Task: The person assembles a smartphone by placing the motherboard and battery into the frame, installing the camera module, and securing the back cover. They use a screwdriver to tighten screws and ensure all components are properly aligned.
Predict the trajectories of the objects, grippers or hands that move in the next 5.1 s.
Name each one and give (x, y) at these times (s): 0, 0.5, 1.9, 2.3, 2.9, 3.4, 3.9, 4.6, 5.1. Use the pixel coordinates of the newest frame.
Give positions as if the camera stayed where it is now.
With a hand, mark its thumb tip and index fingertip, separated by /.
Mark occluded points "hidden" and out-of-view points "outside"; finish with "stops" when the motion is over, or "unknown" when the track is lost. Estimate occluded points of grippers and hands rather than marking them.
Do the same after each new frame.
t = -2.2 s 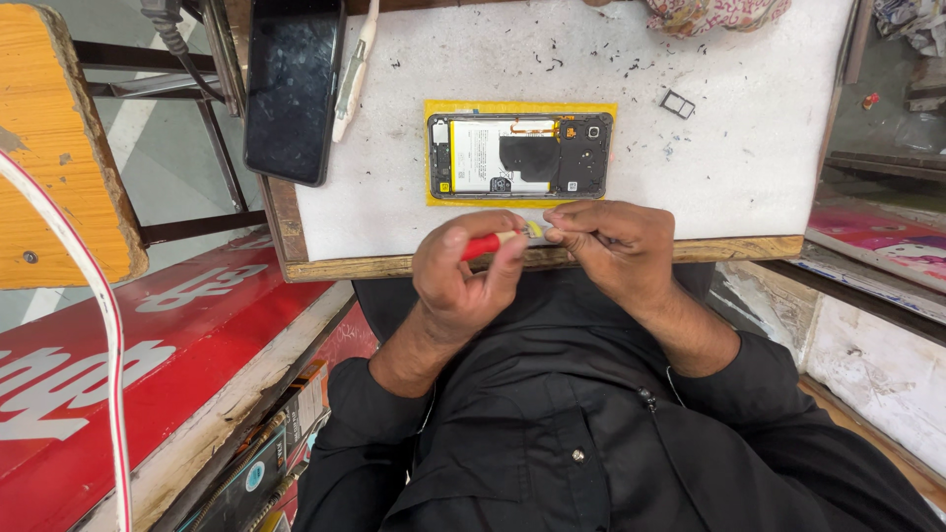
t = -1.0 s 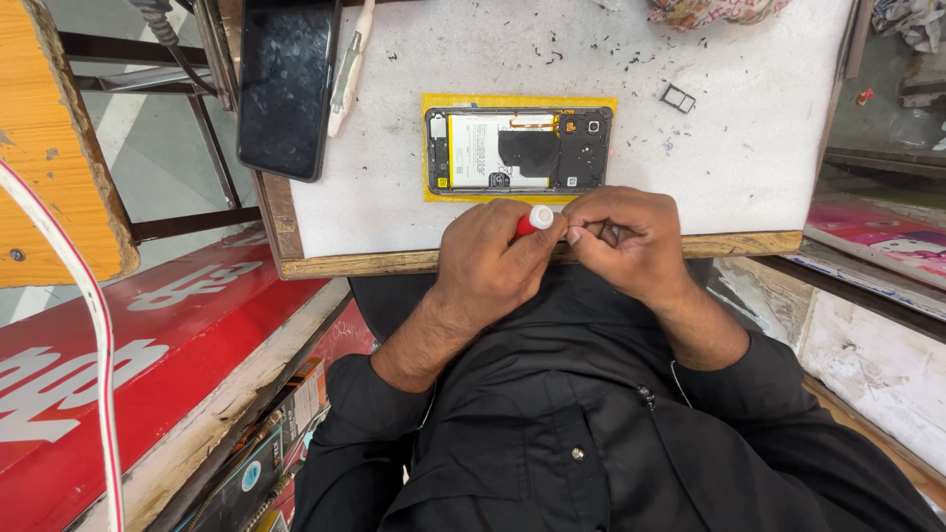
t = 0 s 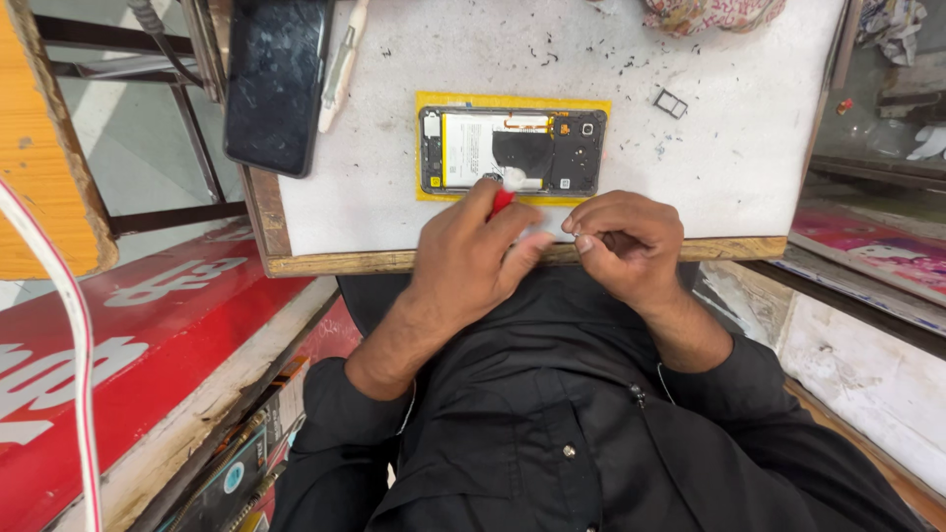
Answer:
red-handled precision screwdriver: (504, 197) (497, 205) (433, 209) (352, 206) (375, 207) (416, 215) (438, 199) hidden hidden
left hand: (539, 236)/(531, 213) (527, 226)/(456, 152) (476, 211)/(384, 173) (396, 186)/(302, 184) (417, 182)/(334, 176) (438, 207)/(431, 206) (437, 215)/(442, 193) (419, 209)/(419, 179) (438, 214)/(433, 182)
right hand: (580, 230)/(580, 226) (580, 230)/(583, 227) (590, 218)/(587, 209) (621, 207)/(605, 216) (615, 216)/(597, 229) (629, 211)/(607, 223) (713, 163)/(717, 153) (644, 152)/(646, 150) (631, 154)/(648, 161)

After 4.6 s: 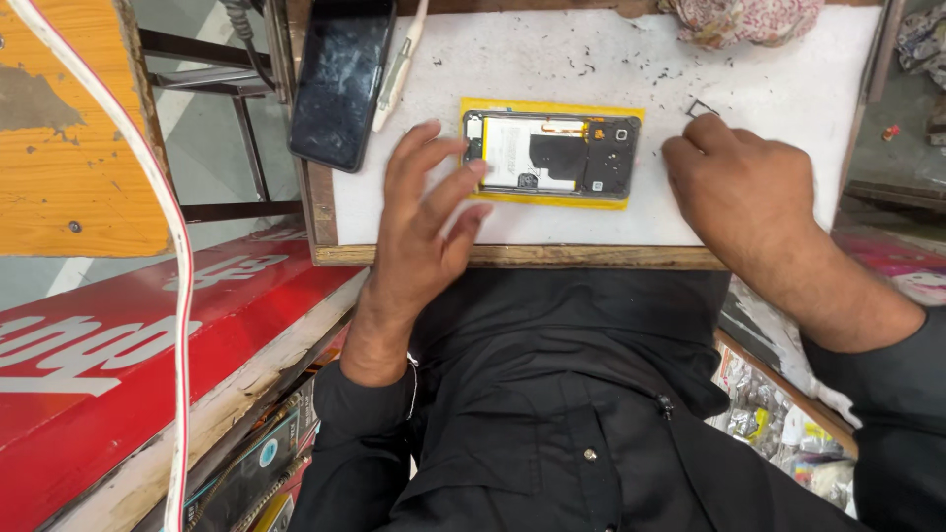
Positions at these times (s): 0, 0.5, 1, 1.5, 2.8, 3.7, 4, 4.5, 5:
red-handled precision screwdriver: hidden hidden (459, 196) (492, 231) (441, 200) (459, 172) hidden hidden hidden
left hand: (469, 209)/(476, 176) (486, 215)/(486, 181) (472, 202)/(453, 173) (518, 234)/(477, 199) (465, 194)/(420, 185) (469, 182)/(469, 149) (475, 176)/(484, 147) (474, 184)/(482, 148) (478, 182)/(475, 145)
right hand: (681, 168)/(683, 166) (670, 168)/(686, 175) (541, 238)/(545, 225) (543, 239)/(548, 224) (534, 218)/(534, 203) (726, 183)/(729, 169) (706, 165)/(712, 146) (682, 149)/(699, 142) (764, 131)/(747, 147)

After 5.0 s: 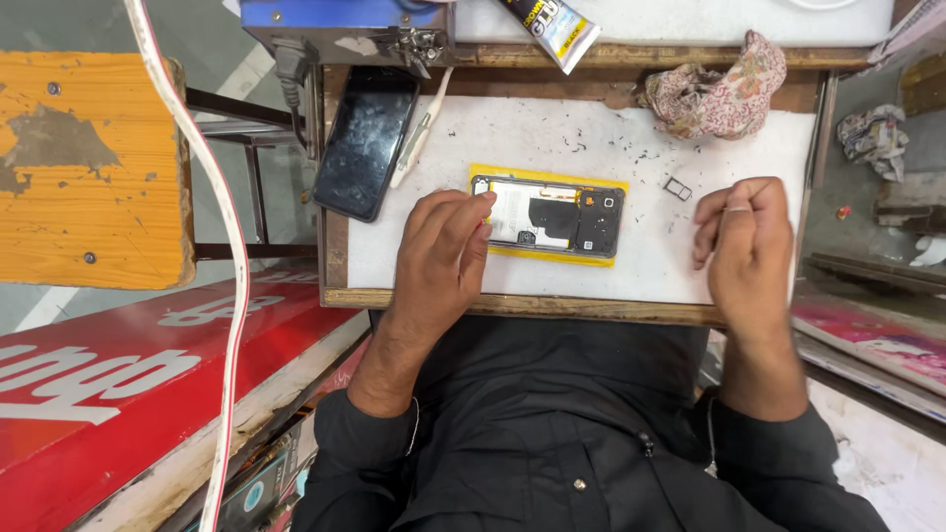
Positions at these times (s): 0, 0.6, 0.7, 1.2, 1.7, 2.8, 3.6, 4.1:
red-handled precision screwdriver: hidden hidden hidden hidden hidden (443, 256) (514, 267) (524, 273)
left hand: (488, 224)/(488, 192) (479, 232)/(494, 202) (486, 227)/(494, 200) (479, 233)/(493, 205) (487, 227)/(492, 197) (471, 260)/(410, 229) (536, 272)/(506, 240) (544, 272)/(521, 251)
right hand: (740, 188)/(725, 200) (615, 256)/(614, 257) (579, 277)/(576, 276) (527, 287)/(536, 275) (528, 272)/(535, 262) (534, 270)/(548, 260) (549, 271)/(553, 261) (540, 260)/(546, 245)

